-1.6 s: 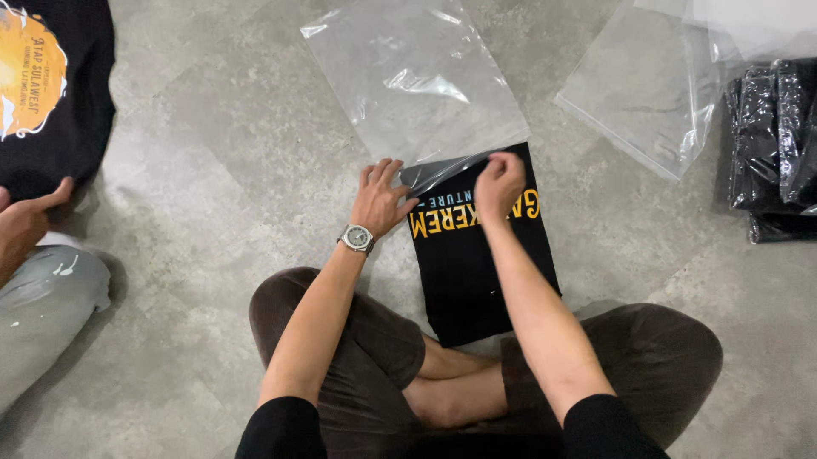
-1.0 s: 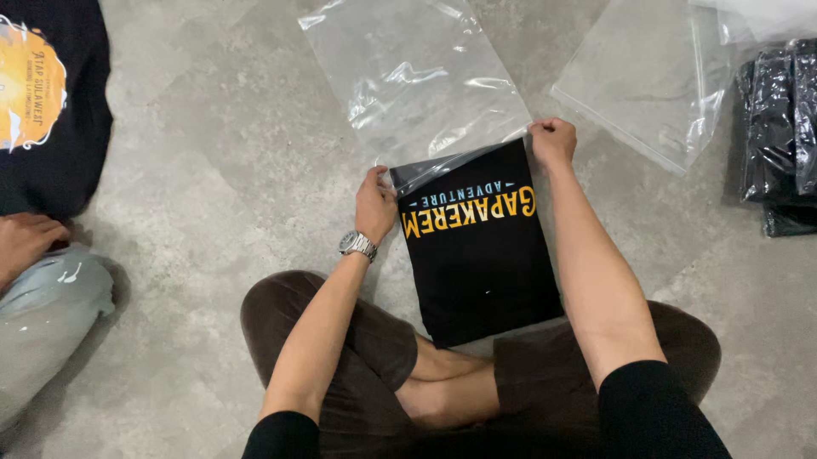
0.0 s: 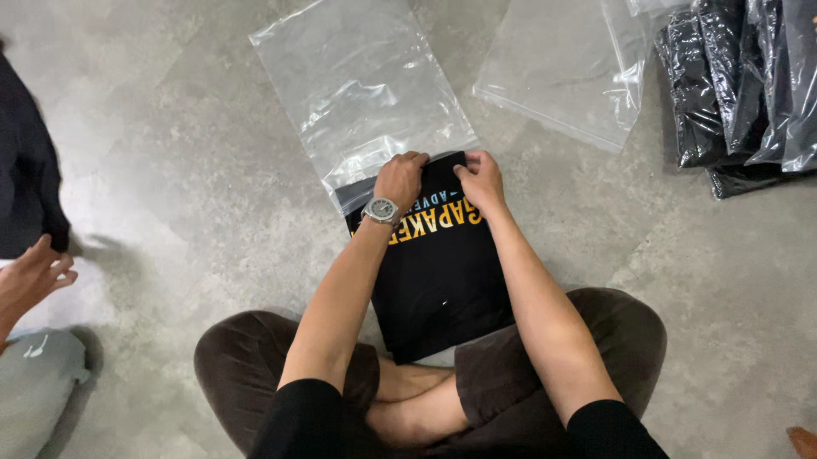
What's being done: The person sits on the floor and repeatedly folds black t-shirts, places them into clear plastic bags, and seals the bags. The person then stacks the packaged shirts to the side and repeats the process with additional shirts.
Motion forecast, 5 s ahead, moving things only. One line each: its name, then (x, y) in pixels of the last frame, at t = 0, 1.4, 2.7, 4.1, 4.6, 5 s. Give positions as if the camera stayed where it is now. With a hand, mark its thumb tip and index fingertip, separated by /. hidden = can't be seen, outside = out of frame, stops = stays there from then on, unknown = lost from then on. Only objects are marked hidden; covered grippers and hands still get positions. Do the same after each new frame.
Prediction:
folded black t-shirt with orange logo: (431, 259) (425, 246) (401, 225) (369, 164) (363, 181) (367, 172)
clear plastic zip bag: (364, 96) (380, 120) (387, 202) (370, 178) (364, 199) (367, 186)
left hand: (420, 170)/(427, 158) (333, 230)/(337, 230) (346, 286)/(350, 290) (329, 283)/(318, 269) (368, 279)/(361, 264) (354, 291)/(340, 251)
right hand: (455, 166)/(465, 160) (480, 181)/(480, 177) (471, 266)/(473, 258) (454, 264)/(461, 243) (406, 283)/(409, 254) (429, 279)/(428, 236)

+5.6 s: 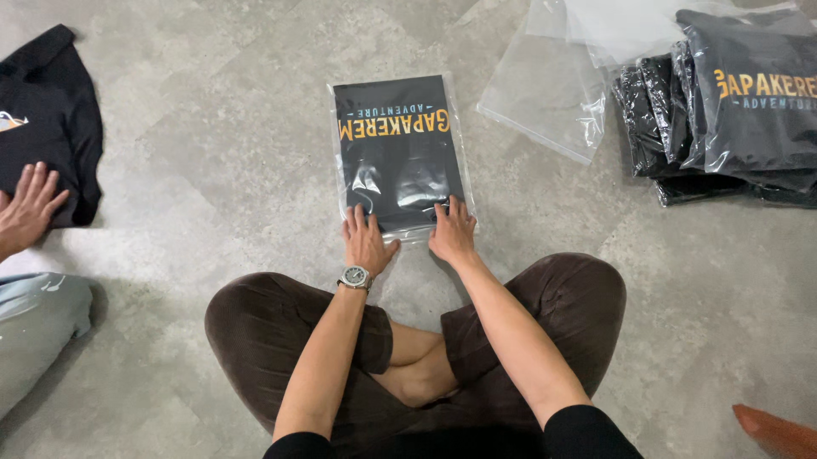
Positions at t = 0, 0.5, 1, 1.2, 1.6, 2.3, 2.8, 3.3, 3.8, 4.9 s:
folded black t-shirt with orange logo: (398, 152) (394, 154) (379, 146) (376, 145) (381, 150) (383, 151) (382, 150) (377, 150) (388, 164) (408, 199)
clear plastic zip bag: (400, 156) (395, 159) (379, 152) (376, 150) (382, 155) (383, 156) (383, 153) (378, 153) (388, 168) (400, 196)
left hand: (398, 245)/(375, 214) (403, 249)/(374, 212) (398, 249)/(385, 218) (418, 259)/(418, 224) (434, 261)/(433, 234) (438, 255)/(436, 230) (394, 263)/(388, 234) (343, 257)/(332, 253) (389, 266)/(382, 266) (399, 264)/(385, 266)
right hand: (435, 236)/(436, 206) (437, 239)/(444, 202) (445, 239)/(450, 210) (450, 259)/(455, 224) (448, 264)/(452, 226) (444, 261)/(442, 231) (443, 262)/(443, 231) (440, 257)/(442, 231) (423, 268)/(431, 243) (404, 252)/(396, 226)

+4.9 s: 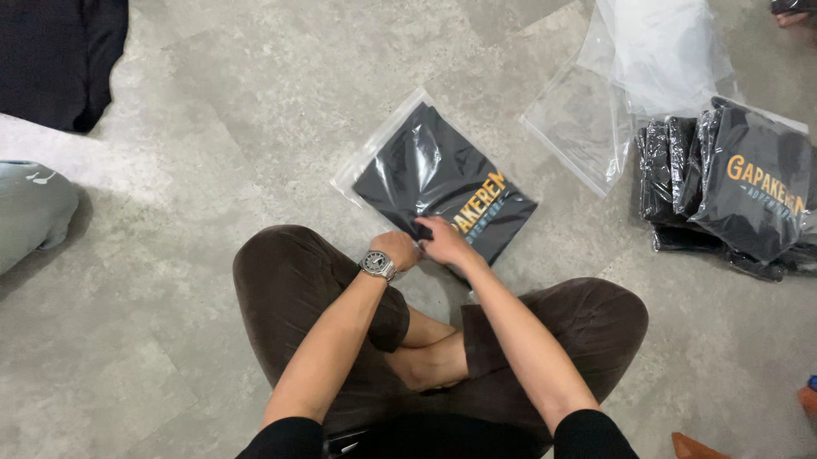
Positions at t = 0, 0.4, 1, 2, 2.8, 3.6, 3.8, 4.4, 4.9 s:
folded black t-shirt with orange logo: (444, 191) (421, 199) (417, 191) (443, 162) (438, 204) (452, 211) (471, 209) (525, 164) (454, 179)
clear plastic zip bag: (438, 186) (419, 194) (416, 186) (443, 158) (438, 200) (453, 207) (474, 203) (529, 157) (455, 173)
left hand: (422, 253)/(405, 251) (399, 228)/(392, 231) (393, 220)/(371, 199) (378, 215)/(368, 196) (395, 234)/(376, 229) (405, 198)/(401, 193) (430, 173)/(417, 162) (444, 108)/(437, 97) (416, 199)/(399, 161)
right hand: (427, 242)/(424, 215) (482, 240)/(500, 230) (472, 235)/(476, 230) (491, 217)/(499, 215) (474, 231)/(491, 234) (503, 185)/(505, 189) (526, 174)/(528, 188) (608, 139)/(605, 134) (489, 183)/(504, 162)

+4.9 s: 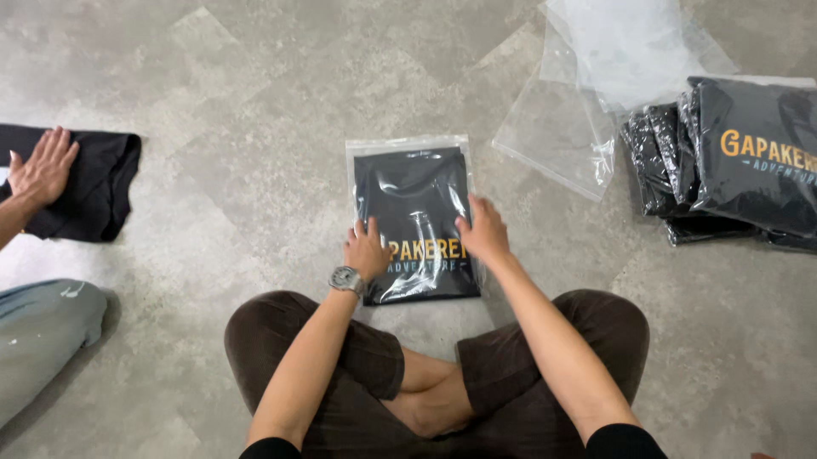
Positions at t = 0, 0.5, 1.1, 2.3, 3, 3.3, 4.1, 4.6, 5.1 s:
folded black t-shirt with orange logo: (416, 224) (413, 222) (420, 221) (783, 150) (773, 155) stops
clear plastic zip bag: (416, 219) (413, 219) (418, 217) (784, 149) (772, 153) stops
clear plastic zip bag: (559, 122) (559, 122) (559, 122) (559, 122) (550, 136) (497, 157) (413, 220) stops
left hand: (392, 249)/(370, 217) (380, 269)/(351, 255) (386, 259)/(379, 244) (572, 260)/(564, 231) (479, 271)/(464, 229) (421, 269)/(423, 247) (411, 290)/(380, 254) (400, 294)/(370, 260) (402, 291)/(370, 256)
right hand: (455, 220)/(467, 197) (452, 265)/(476, 241) (476, 246)/(480, 238) (734, 175)/(760, 165) (517, 193)/(530, 176) (472, 235)/(477, 211) (460, 224)/(465, 206) (448, 176)/(454, 158) (397, 166)/(409, 148)

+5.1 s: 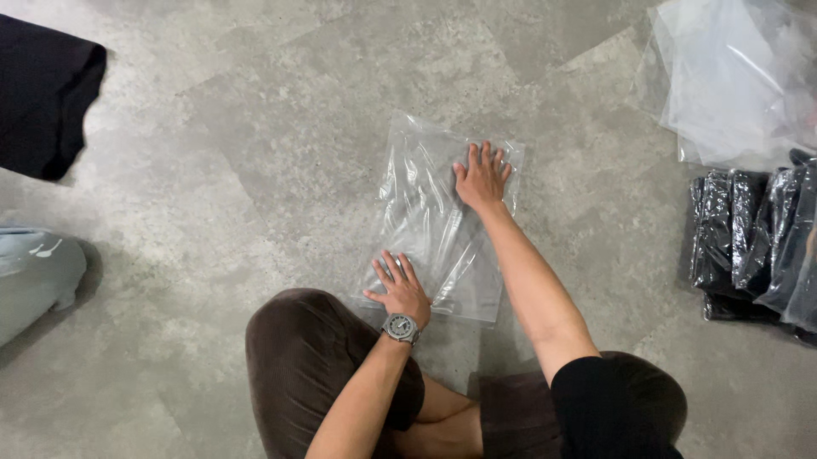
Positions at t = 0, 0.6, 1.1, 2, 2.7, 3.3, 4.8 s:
clear plastic zip bag: (443, 219) (440, 212) (463, 187) (451, 205) (470, 214) (517, 269) (532, 283)
left hand: (426, 301)/(399, 256) (429, 293)/(400, 253) (430, 280)/(435, 276) (440, 279)/(438, 276) (461, 283)/(464, 280) (500, 342)/(505, 343) (444, 314)/(452, 296)
right hand: (453, 163)/(471, 143) (451, 205)/(465, 179) (491, 281)/(496, 267) (470, 296)/(469, 296) (482, 301)/(478, 300) (470, 265)/(496, 234) (440, 360)/(449, 336)

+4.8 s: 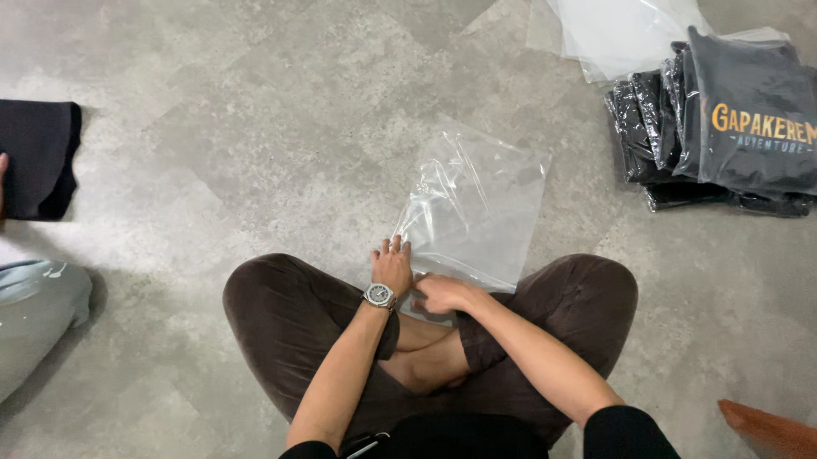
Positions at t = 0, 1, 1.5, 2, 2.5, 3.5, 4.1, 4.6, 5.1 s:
clear plastic zip bag: (470, 210) (445, 160) (501, 115) (503, 111) (497, 117) stops
left hand: (404, 260)/(409, 244) (402, 253)/(402, 227) (465, 207)/(460, 185) (436, 208)/(435, 181) (398, 253)/(392, 225) stops
right hand: (409, 299)/(416, 281) (448, 231)/(464, 211) (500, 179)/(514, 168) (489, 187)/(506, 171) (459, 235)/(472, 210) stops

